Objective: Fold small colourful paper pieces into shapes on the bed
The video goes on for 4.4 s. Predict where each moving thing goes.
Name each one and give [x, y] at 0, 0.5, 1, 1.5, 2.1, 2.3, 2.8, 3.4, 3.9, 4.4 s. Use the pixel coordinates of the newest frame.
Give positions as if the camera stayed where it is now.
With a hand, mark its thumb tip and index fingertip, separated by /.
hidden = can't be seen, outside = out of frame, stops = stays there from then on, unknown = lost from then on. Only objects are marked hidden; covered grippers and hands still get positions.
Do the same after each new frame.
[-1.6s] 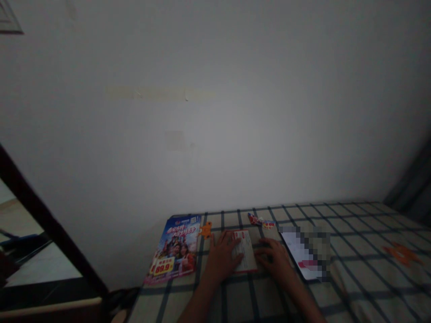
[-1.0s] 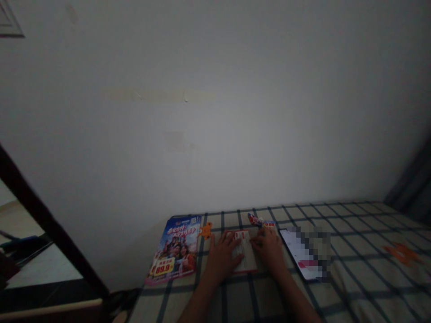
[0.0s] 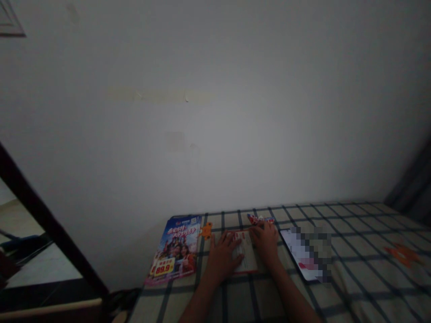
right hand: [253, 231]/[251, 230] [251, 234]/[249, 231] [254, 245]/[251, 237] [259, 260]/[253, 247] [263, 271]/[255, 253] [263, 266]/[257, 255] [258, 256]/[255, 256] [254, 241]/[252, 242] [251, 232]/[250, 232] [251, 229]/[251, 229]

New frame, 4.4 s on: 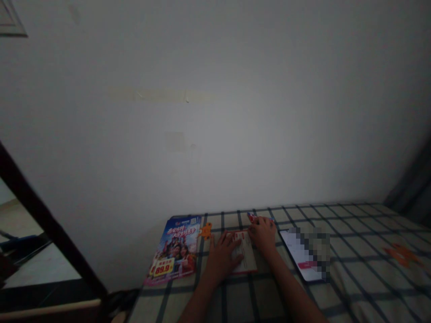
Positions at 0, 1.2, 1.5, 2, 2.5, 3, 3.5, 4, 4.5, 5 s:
right hand: [251, 230]/[251, 230] [250, 231]/[249, 230] [250, 232]/[249, 231] [253, 243]/[252, 242] [257, 255]/[255, 254] [261, 267]/[258, 267] [261, 266]/[258, 265] [254, 245]/[252, 246] [250, 231]/[249, 231] [250, 228]/[249, 227]

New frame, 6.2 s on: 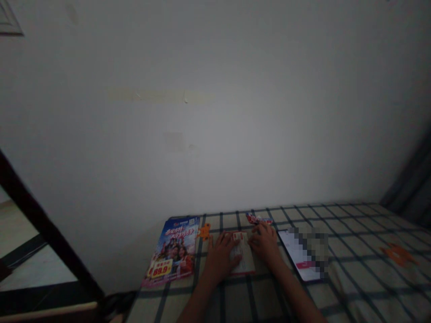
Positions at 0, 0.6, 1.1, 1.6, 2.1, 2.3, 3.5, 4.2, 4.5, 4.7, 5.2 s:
right hand: [251, 241]/[249, 243] [251, 240]/[249, 240] [254, 253]/[252, 254] [258, 265]/[256, 267] [259, 270]/[257, 271] [259, 267]/[256, 268] [249, 234]/[248, 234] [249, 228]/[247, 228] [248, 231]/[247, 231] [249, 234]/[247, 234] [253, 245]/[251, 247]

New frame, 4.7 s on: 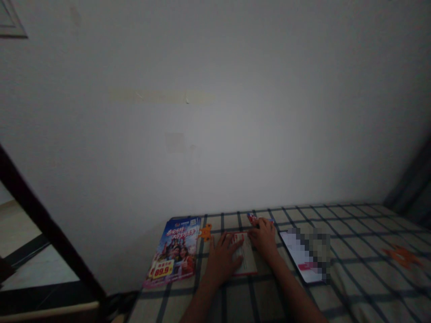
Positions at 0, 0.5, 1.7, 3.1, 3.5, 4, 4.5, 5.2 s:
red and white printed paper: [244, 253] [243, 253] [243, 254] [240, 243] stops
left hand: [242, 258]/[243, 240] [242, 258]/[243, 240] [242, 258]/[243, 240] [236, 248]/[231, 234] [234, 246]/[236, 235] [235, 247]/[238, 243] stops
right hand: [251, 234]/[249, 234] [255, 245]/[253, 247] [262, 270]/[259, 271] [249, 243]/[248, 238] [251, 246]/[247, 242] [250, 249]/[247, 247] [250, 248]/[246, 241] [250, 248]/[246, 237]

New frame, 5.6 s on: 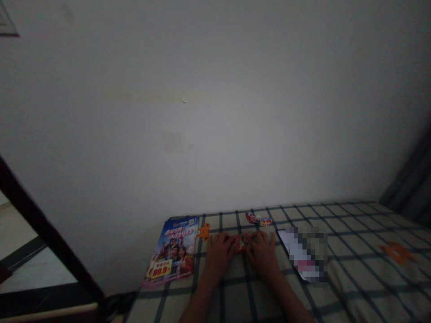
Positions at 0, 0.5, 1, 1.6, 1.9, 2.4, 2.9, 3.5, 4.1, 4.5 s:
right hand: [248, 246]/[244, 236] [248, 246]/[244, 236] [248, 246]/[244, 236] [249, 246]/[244, 236] [249, 246]/[245, 237] [248, 246]/[245, 237] [248, 247]/[244, 238] [247, 246]/[245, 245] [244, 247]/[245, 245] [244, 248]/[245, 242]

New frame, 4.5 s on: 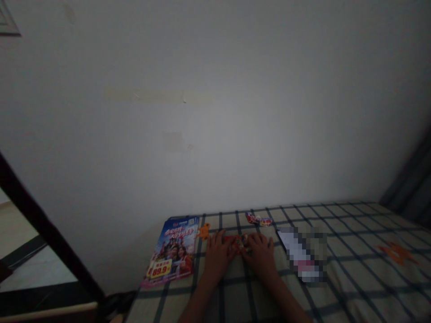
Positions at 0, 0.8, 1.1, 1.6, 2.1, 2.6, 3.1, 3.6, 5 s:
left hand: [235, 247]/[235, 238] [239, 255]/[241, 249] [239, 255]/[240, 245] [234, 250]/[233, 239] [233, 248]/[234, 238] [232, 247]/[232, 238] [233, 248]/[237, 239] stops

